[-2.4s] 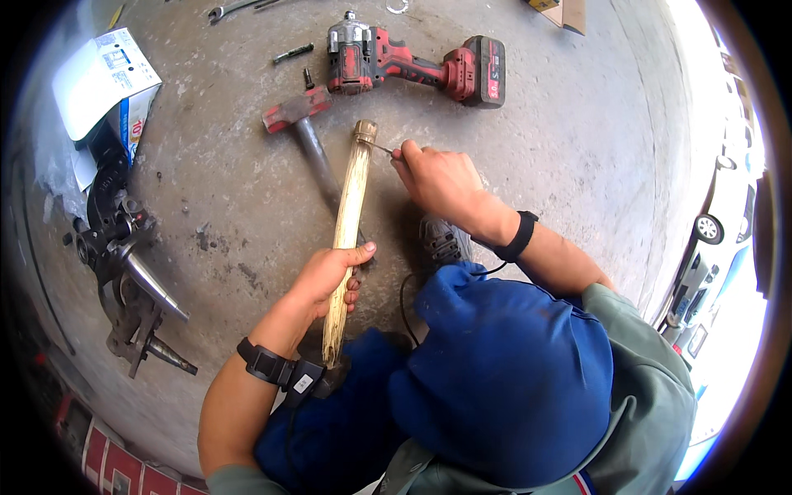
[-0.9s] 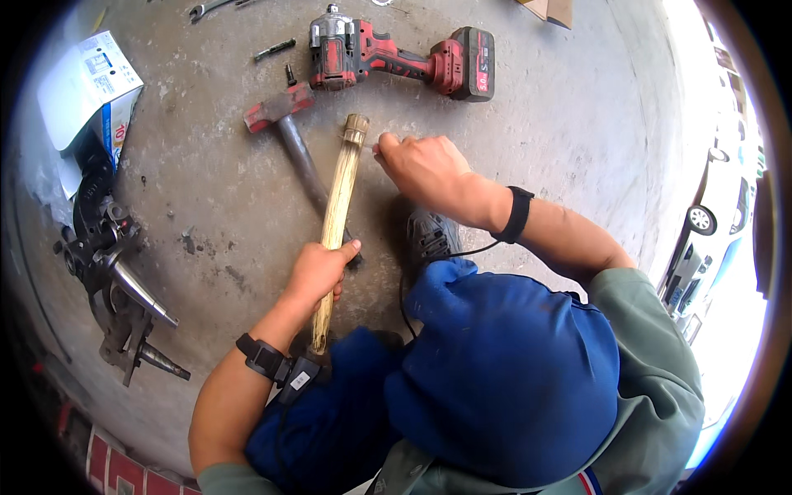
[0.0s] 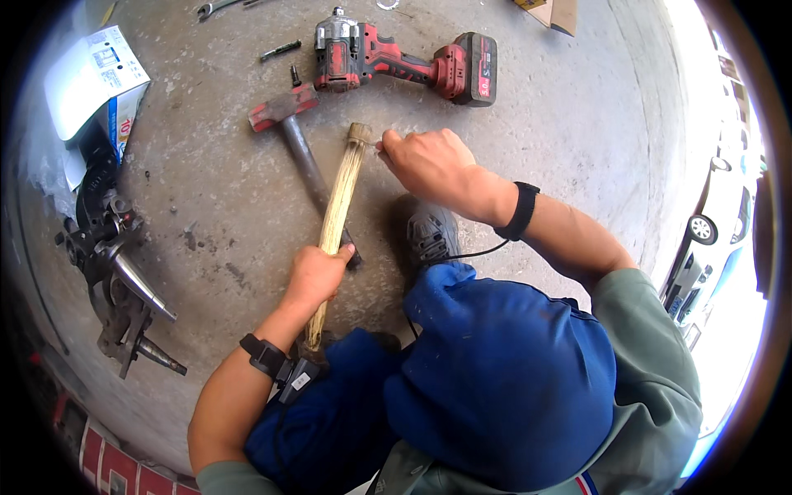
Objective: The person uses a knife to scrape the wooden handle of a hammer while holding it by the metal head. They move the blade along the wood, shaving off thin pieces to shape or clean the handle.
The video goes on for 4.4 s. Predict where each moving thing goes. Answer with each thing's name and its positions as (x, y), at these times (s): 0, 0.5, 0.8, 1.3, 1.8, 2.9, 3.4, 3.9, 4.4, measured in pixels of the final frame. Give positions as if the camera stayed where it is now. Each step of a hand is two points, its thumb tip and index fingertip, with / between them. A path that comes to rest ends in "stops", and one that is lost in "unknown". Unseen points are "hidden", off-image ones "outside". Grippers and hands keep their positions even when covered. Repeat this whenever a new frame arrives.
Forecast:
wooden-handled hammer: (329, 245) (329, 241) (327, 242) (325, 241) (326, 244) (321, 247) (321, 248) (321, 252) (316, 235)
utility knife: (382, 147) (381, 146) (369, 189) (368, 190) (373, 187) (371, 181) (359, 205) (365, 163) (356, 183)
left hand: (352, 247)/(335, 273) (347, 246)/(330, 271) (345, 243)/(328, 268) (352, 250)/(338, 262) (350, 248)/(333, 270) (327, 231)/(325, 279) (325, 231)/(324, 284) (320, 234)/(321, 289) (321, 225)/(329, 254)
right hand: (389, 170)/(402, 164) (382, 170)/(397, 164) (378, 175)/(393, 168) (371, 179)/(389, 174) (378, 180)/(394, 173) (372, 179)/(390, 172) (362, 194)/(380, 188) (364, 180)/(381, 174) (361, 191)/(377, 184)

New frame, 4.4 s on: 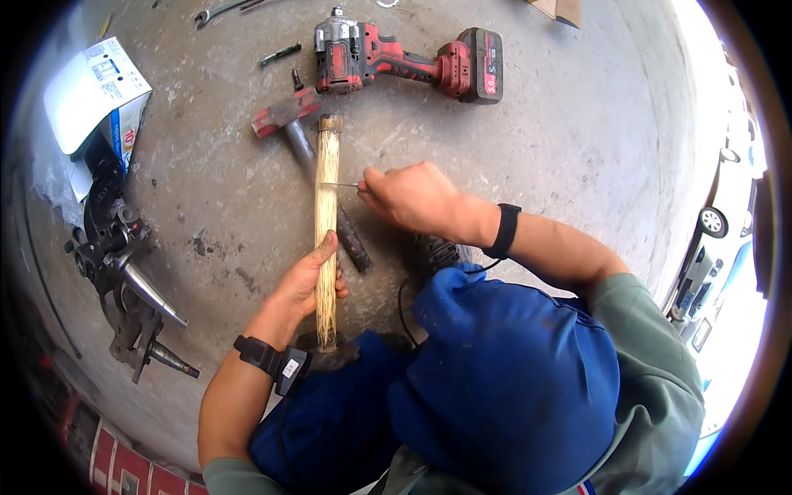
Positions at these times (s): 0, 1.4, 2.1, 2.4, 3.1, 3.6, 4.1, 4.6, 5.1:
wooden-handled hammer: (325, 240) (325, 247) (335, 252) (335, 253) (324, 237) (321, 241) (324, 239) (327, 241) (330, 238)
utility knife: (364, 187) (371, 140) (377, 183) (378, 178) (363, 144) (361, 168) (365, 156) stops
left hand: (330, 230)/(339, 258) (316, 221)/(329, 279) (328, 231)/(339, 289) (328, 228)/(340, 284) (306, 205)/(336, 260) (302, 211)/(330, 263) (306, 209)/(330, 263) (310, 216)/(331, 267) (323, 219)/(335, 267)
right hand: (369, 195)/(385, 187) (370, 163)/(390, 157) (382, 186)/(398, 176) (381, 185)/(397, 177) (362, 157)/(381, 152) (366, 171)/(381, 162) (365, 166)/(383, 160) (366, 161)/(384, 155) (371, 161)/(390, 156)

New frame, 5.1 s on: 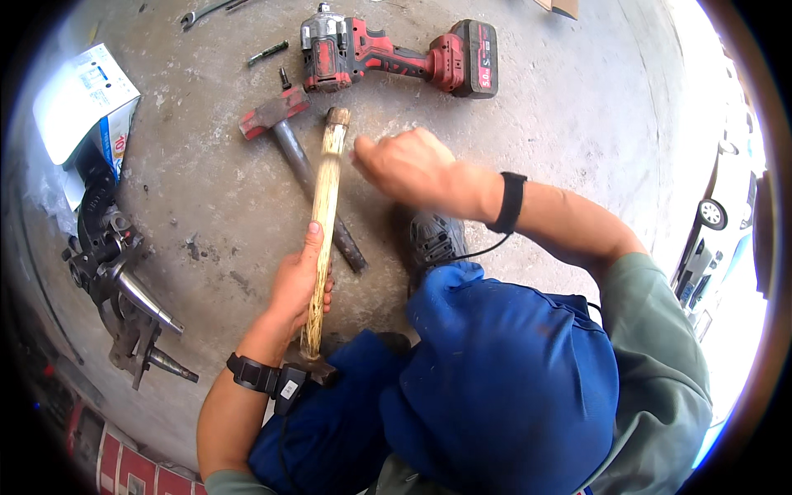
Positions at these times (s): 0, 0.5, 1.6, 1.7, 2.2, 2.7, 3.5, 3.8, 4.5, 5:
utility knife: (358, 156) (360, 144) (363, 136) (365, 138) (345, 196) (350, 187) (344, 204) (345, 178) (352, 190) (353, 199)
left hand: (312, 223)/(327, 271) (318, 223)/(328, 267) (296, 226)/(323, 270) (301, 227)/(326, 272) (304, 228)/(316, 276) (302, 225)/(318, 276) (293, 217)/(316, 274) (292, 217)/(315, 275) (304, 220)/(320, 273) (313, 223)/(321, 272)
right hand: (359, 161)/(378, 155) (363, 152)/(381, 145) (366, 145)/(382, 138) (367, 146)/(384, 141) (353, 189)/(368, 180) (352, 176)/(371, 168) (351, 192)/(368, 181) (348, 188)/(370, 178) (354, 181)/(376, 171) (356, 186)/(374, 176)

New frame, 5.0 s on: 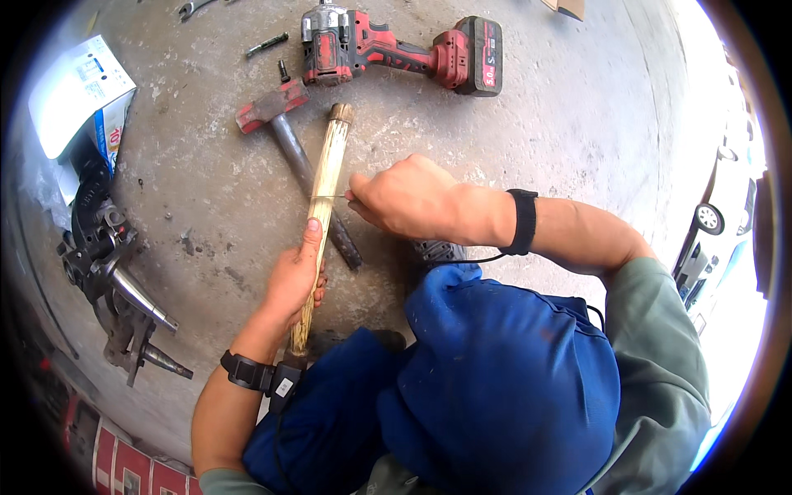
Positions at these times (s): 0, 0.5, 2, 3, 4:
utility knife: (353, 196) (356, 201) (367, 152) (382, 137) (378, 135)
left hand: (311, 219)/(319, 269) (320, 223)/(320, 265) (294, 215)/(317, 272) stops
right hand: (357, 182)/(375, 172) (360, 184)/(380, 176) (365, 174)/(385, 167) (380, 161)/(398, 154) (378, 160)/(394, 153)

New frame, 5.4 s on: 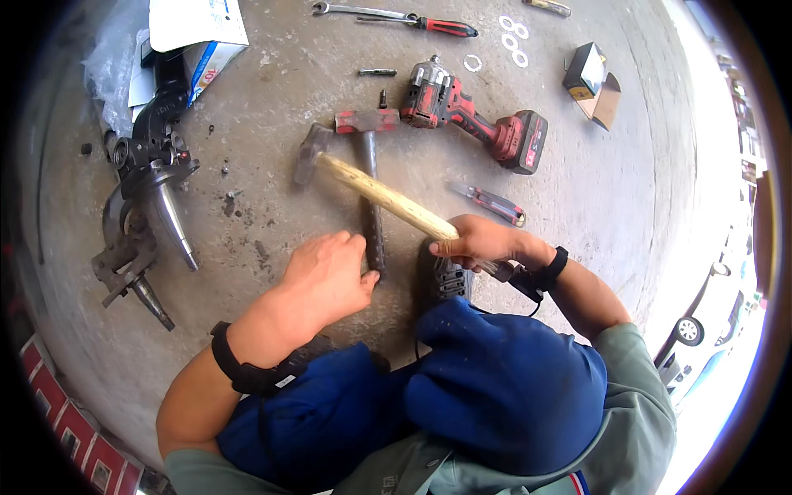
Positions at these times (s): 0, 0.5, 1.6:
wooden-handled hammer: (377, 194) (359, 186) (316, 145)
left hand: (369, 277)/(353, 259) (336, 302)/(309, 283) (324, 345)/(297, 326)
right hand: (433, 251)/(453, 257) (422, 243)/(440, 239) (482, 49)/(474, 89)

